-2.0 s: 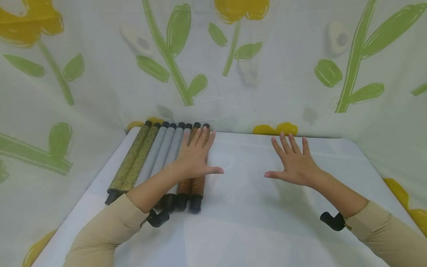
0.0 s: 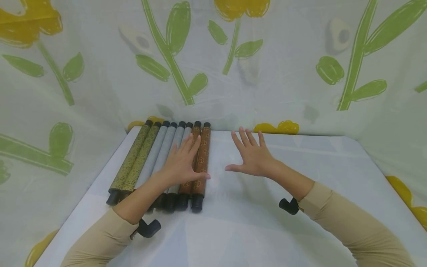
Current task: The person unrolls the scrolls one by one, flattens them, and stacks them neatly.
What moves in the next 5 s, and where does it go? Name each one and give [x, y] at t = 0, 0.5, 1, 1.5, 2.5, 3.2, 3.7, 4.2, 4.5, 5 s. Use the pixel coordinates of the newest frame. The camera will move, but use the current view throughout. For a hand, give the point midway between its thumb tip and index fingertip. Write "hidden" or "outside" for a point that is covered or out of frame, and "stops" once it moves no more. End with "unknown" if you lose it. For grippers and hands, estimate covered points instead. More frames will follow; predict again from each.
brown patterned scroll: [197, 160] [197, 160] [197, 160] [197, 160] [198, 160] [202, 161] [207, 162] [214, 163] [219, 163] [227, 163]

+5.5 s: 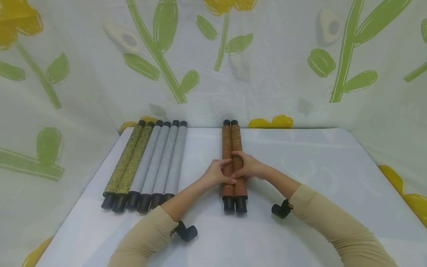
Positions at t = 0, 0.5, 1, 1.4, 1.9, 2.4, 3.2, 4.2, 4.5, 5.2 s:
brown patterned scroll: [232, 161] [244, 161] [256, 161] [262, 162] stops
left hand: [232, 171] [244, 171] [257, 172] [265, 172] [266, 173] [261, 173] [258, 173] [252, 171] [248, 170] [242, 169]
right hand: [231, 165] [243, 165] [256, 165] [263, 167] [264, 166] [266, 165] [266, 166] [273, 166] [274, 166] [279, 168]

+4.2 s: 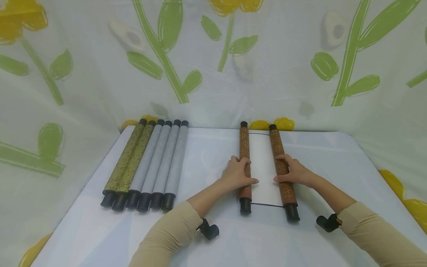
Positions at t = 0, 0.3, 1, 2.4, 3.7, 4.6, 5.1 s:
left hand: [253, 172] [249, 172] [243, 170] [233, 169] [228, 169] [222, 168] [217, 166]
right hand: [274, 168] [276, 168] [280, 170] [288, 174] [297, 174] [301, 175] [310, 174]

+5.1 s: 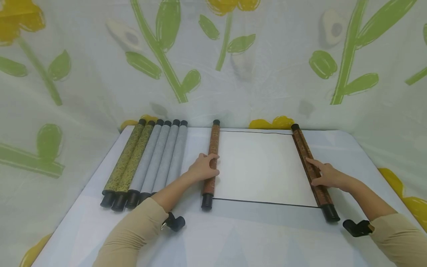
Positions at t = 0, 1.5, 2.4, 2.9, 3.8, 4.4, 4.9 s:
brown patterned scroll: [261, 163] [267, 162] [266, 161] [267, 162] [271, 162] [272, 162] [274, 163]
right hand: [310, 173] [320, 175] [323, 175] [325, 176] [334, 177] [337, 177] [341, 178]

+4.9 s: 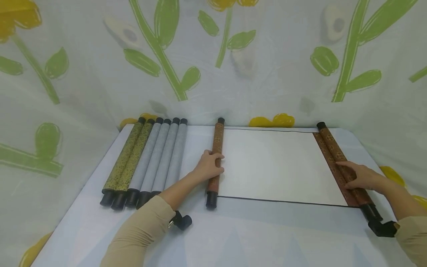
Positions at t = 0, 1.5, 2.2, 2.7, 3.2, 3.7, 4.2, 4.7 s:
left hand: [222, 164] [217, 162] [216, 162] [216, 163] [217, 162] [217, 161] [209, 153] [202, 149]
right hand: [342, 177] [347, 177] [352, 177] [358, 177] [359, 175] [354, 173] [342, 160] [325, 152]

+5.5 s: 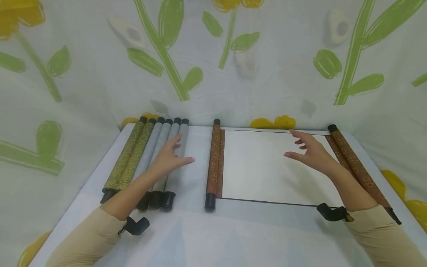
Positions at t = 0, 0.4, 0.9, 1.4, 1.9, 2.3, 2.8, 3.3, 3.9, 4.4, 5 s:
light grey scroll: [173, 157] [173, 157] [173, 157] [173, 157] [173, 157] [173, 157] [175, 157] [176, 158] [178, 157] [180, 158] [186, 152]
left hand: [186, 146] [178, 146] [170, 149] [169, 155] [170, 158] [171, 161] [173, 164] [174, 164] [180, 164] [181, 164] [187, 160]
right hand: [287, 143] [263, 139] [234, 140] [213, 144] [199, 146] [188, 153] [180, 159] [175, 159] [176, 158] [175, 159] [180, 153]

